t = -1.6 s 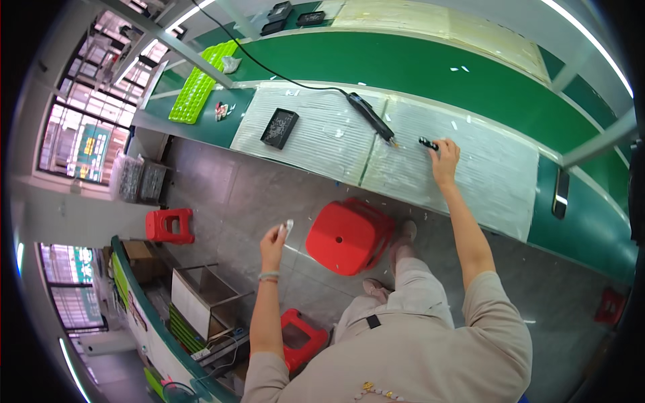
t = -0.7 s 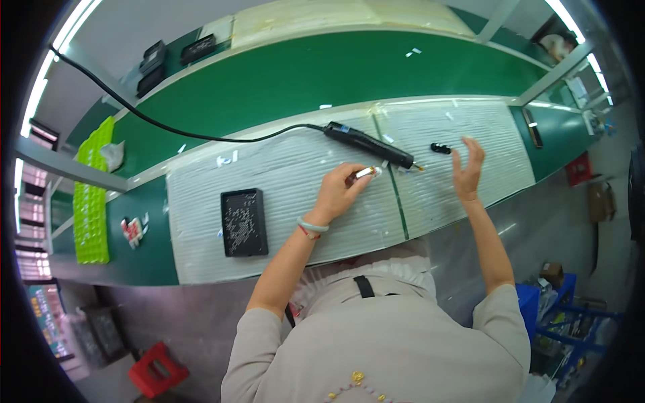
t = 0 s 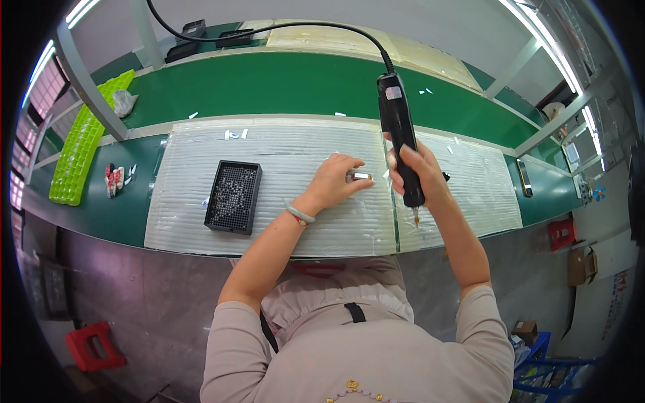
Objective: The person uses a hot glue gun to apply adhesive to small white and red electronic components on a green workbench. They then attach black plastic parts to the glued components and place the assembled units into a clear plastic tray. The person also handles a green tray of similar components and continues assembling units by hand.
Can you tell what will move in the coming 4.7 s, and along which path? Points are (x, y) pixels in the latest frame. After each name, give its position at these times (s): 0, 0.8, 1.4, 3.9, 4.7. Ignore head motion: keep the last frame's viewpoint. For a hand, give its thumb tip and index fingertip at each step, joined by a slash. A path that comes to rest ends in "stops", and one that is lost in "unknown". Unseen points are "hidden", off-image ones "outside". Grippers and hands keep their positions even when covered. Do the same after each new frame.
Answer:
black corded electric screwdriver: (401, 136) (352, 160) (437, 118) (406, 118) (403, 118)
white oval plastic housing: (361, 178) (346, 184) (346, 184) (358, 175) (360, 176)
left hand: (365, 181)/(362, 166) (348, 149)/(348, 135) (364, 195)/(359, 145) (357, 183)/(359, 170) (355, 182)/(359, 169)
right hand: (404, 148)/(388, 138) (356, 200)/(370, 159) (465, 116)/(426, 107) (409, 134)/(384, 111) (441, 111)/(378, 102)

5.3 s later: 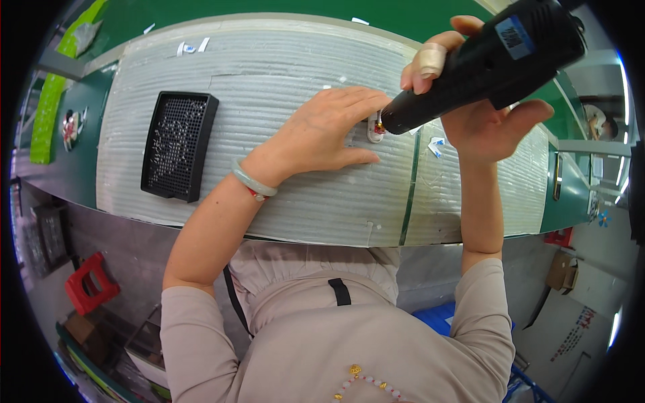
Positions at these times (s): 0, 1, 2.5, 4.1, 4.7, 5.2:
black corded electric screwdriver: (479, 69) (512, 104) (452, 87) (519, 103) (520, 95) (518, 89)
white oval plastic housing: (375, 129) (380, 115) (378, 123) (379, 166) (385, 163) (380, 160)
red circuit board with silver battery: (378, 124) (382, 110) (382, 117) (382, 157) stops
left hand: (374, 141)/(387, 108) (374, 143)/(377, 121) (360, 128)/(365, 121) (370, 171)/(387, 144) (376, 175)/(394, 150) (369, 169)/(392, 140)
right hand: (563, 133)/(455, 10) (582, 204)/(539, 34) (491, 25)/(422, 29) (518, 62)/(509, 44) (497, 63)/(507, 32) (497, 62)/(510, 33)

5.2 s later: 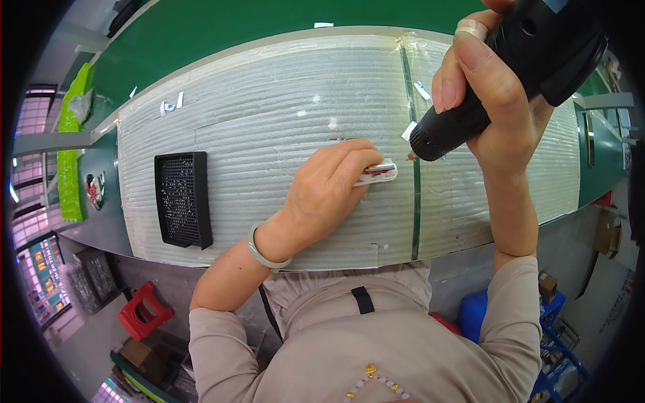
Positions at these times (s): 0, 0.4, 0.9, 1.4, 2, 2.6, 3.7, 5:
black corded electric screwdriver: (509, 71) (510, 71) (508, 81) (486, 98) (483, 103) (501, 140) (523, 117) (377, 62)
white oval plastic housing: (377, 175) (385, 186) (363, 174) (358, 177) (359, 175) (366, 171) (362, 171) (361, 174)
red circuit board with silver battery: (378, 168) (385, 175) (360, 168) (359, 173) (360, 172) (366, 166) (362, 169) (364, 171)
left hand: (368, 186)/(382, 154) (368, 193)/(387, 160) (364, 186)/(362, 162) (369, 186)/(364, 169) (369, 187)/(362, 170) (369, 180)/(363, 162) (374, 174)/(370, 162) (343, 181)/(353, 135)
right hand: (464, 41)/outside (465, 34)/outside (459, 55)/outside (449, 82)/(437, 17) (515, 109)/(424, 14) (538, 273)/(407, 45) unknown

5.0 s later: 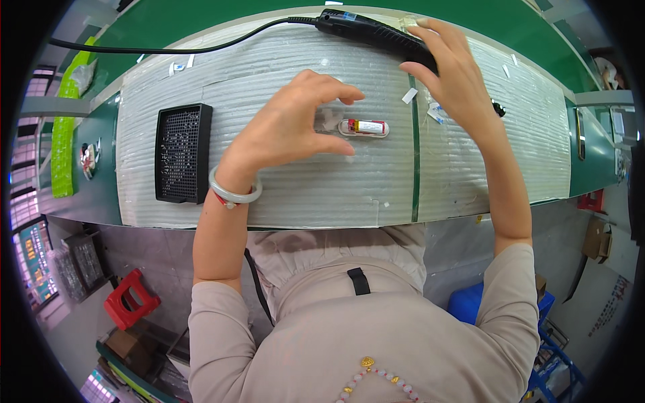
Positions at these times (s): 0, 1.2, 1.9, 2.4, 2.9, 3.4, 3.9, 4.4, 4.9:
white oval plastic housing: (364, 130) (390, 123) (504, 93) stops
red circuit board with silver battery: (367, 127) (486, 50) (547, 127) (521, 123) (405, 82) (410, 92) (403, 97) (397, 94) (386, 107)
black oval plastic housing: (499, 110) (499, 110) (499, 110) (460, 125) (343, 127) (339, 123) (349, 128) (349, 129) (341, 127)
left hand: (347, 137)/(358, 93) (379, 134)/(380, 102) (493, 96)/(498, 76) (454, 134)/(454, 100) (326, 104)/(363, 106) (323, 127)/(357, 102) (329, 139)/(353, 98) (330, 120)/(357, 114) (337, 138)/(354, 115)
right hand: (401, 76)/(410, 37) (488, 62)/(479, 43) (543, 131)/(543, 122) (522, 132)/(512, 112) (422, 100)/(398, 82) (413, 115)/(405, 86) (407, 118)/(396, 91) (406, 113)/(391, 91) (395, 124)/(377, 103)

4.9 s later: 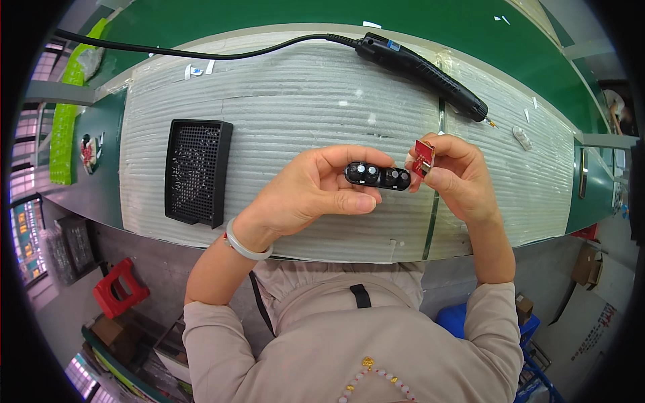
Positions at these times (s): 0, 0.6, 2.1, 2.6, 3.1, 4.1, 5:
black corded electric screwdriver: (425, 74) (425, 74) (425, 74) (425, 74) (425, 74) (414, 57) (463, 56)
red circuit board with silver battery: (422, 159) (421, 189) (384, 220) (377, 201) (379, 212) (370, 174) (366, 173)
black oval plastic housing: (377, 176) (379, 195) (378, 204) (373, 214) (374, 221) (369, 177) (371, 180)
left hand: (371, 186)/(388, 159) (375, 181)/(401, 172) (379, 199)/(400, 186) (376, 196)/(394, 191) (374, 198)/(394, 187) (364, 175)/(352, 152) outside
right hand: (427, 177)/(412, 151) (422, 192)/(418, 174) (408, 213)/(396, 212) (385, 222)/(382, 170) (392, 214)/(386, 199) (413, 78)/(422, 50) (413, 112)/(417, 77)

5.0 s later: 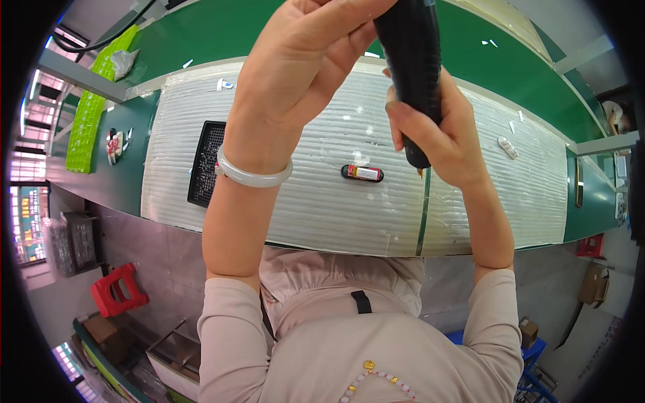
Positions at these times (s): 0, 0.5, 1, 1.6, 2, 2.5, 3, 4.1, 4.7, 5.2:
black corded electric screwdriver: (413, 65) (475, 78) (464, 80) (515, 71) (500, 69) (495, 66) (487, 65) (489, 66) (457, 77) (446, 75)
black perforated screw tray: (209, 164) (209, 164) (209, 164) (209, 164) (209, 164) (209, 164) (209, 164) (246, 111) (258, 99) (258, 99)
left hand: outside (368, 138)/(369, 127) (380, 134)/(380, 133) (397, 155)/(406, 138) (401, 150)/(409, 137) (399, 151)/(409, 136) (407, 155)/(415, 135) (256, 142)/(209, 96) (378, 168)/(377, 144) (385, 160)/(382, 154)
right hand: (388, 109)/(395, 88) (474, 40)/(461, 36) (452, 46)/(447, 44) (519, 49)/(503, 31) (505, 45)/(489, 30) (500, 46)/(482, 28) (572, 78)/(469, 5) (559, 83)/(470, 20) (544, 86)/(454, 24) (531, 50)/(440, 17)

